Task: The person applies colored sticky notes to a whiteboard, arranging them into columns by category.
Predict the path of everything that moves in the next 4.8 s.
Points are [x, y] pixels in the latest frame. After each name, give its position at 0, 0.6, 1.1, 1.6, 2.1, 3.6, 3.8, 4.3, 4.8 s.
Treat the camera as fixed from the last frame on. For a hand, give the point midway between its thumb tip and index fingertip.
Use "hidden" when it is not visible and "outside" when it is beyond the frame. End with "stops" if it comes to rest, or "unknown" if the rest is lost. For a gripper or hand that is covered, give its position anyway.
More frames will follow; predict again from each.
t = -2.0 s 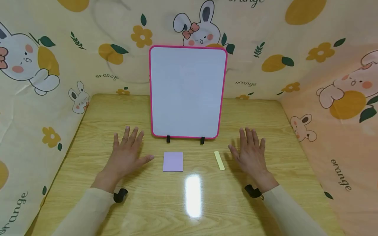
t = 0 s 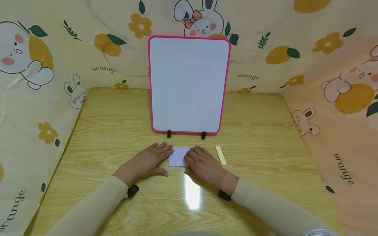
right hand: [190, 165] [188, 164] [188, 164] [188, 162] [187, 165] [190, 157] stops

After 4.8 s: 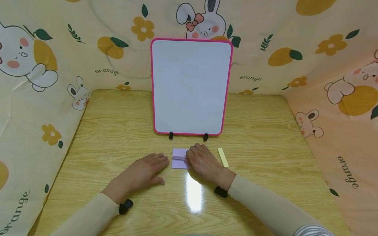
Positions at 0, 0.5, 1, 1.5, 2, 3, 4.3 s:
purple sticky note: [180, 155] [180, 153] [180, 152] [180, 148] [181, 147] [183, 146] [184, 142]
left hand: [171, 171] [177, 176] stops
right hand: [193, 159] [193, 156] [195, 151] [195, 146] [196, 144] [195, 140] [196, 138]

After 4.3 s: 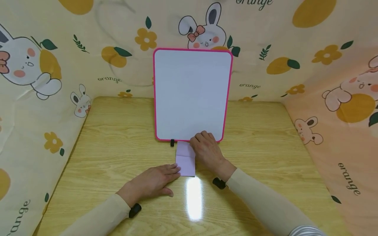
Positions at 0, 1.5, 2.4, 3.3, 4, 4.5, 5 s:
purple sticky note: [185, 149] [178, 93] [175, 86] [175, 88] [175, 91] stops
right hand: [197, 145] [191, 99] [187, 91] [187, 94] [184, 95] stops

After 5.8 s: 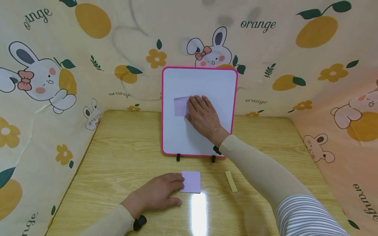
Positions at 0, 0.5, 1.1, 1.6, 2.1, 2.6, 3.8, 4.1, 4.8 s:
left hand: [186, 192] [182, 131] [188, 112] [182, 112] [185, 112] [182, 111] [189, 109] [184, 111] [186, 111]

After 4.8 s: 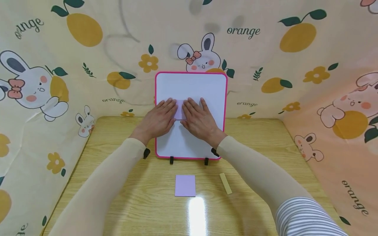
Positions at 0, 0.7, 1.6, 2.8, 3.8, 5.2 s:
left hand: [179, 114] [174, 125] [171, 137] [181, 188] unknown
right hand: [186, 114] [186, 124] [192, 133] [196, 175] [193, 191] [196, 184]

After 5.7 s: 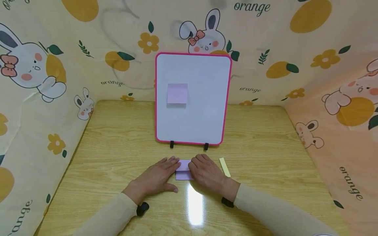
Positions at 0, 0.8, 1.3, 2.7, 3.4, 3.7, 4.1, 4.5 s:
purple sticky note: [184, 166] [184, 165] [183, 165] [185, 160] [186, 157] [186, 156] [187, 146] [187, 131]
right hand: [197, 169] [197, 169] [197, 167] [199, 156] [201, 153] [201, 151] [202, 146] [200, 136]

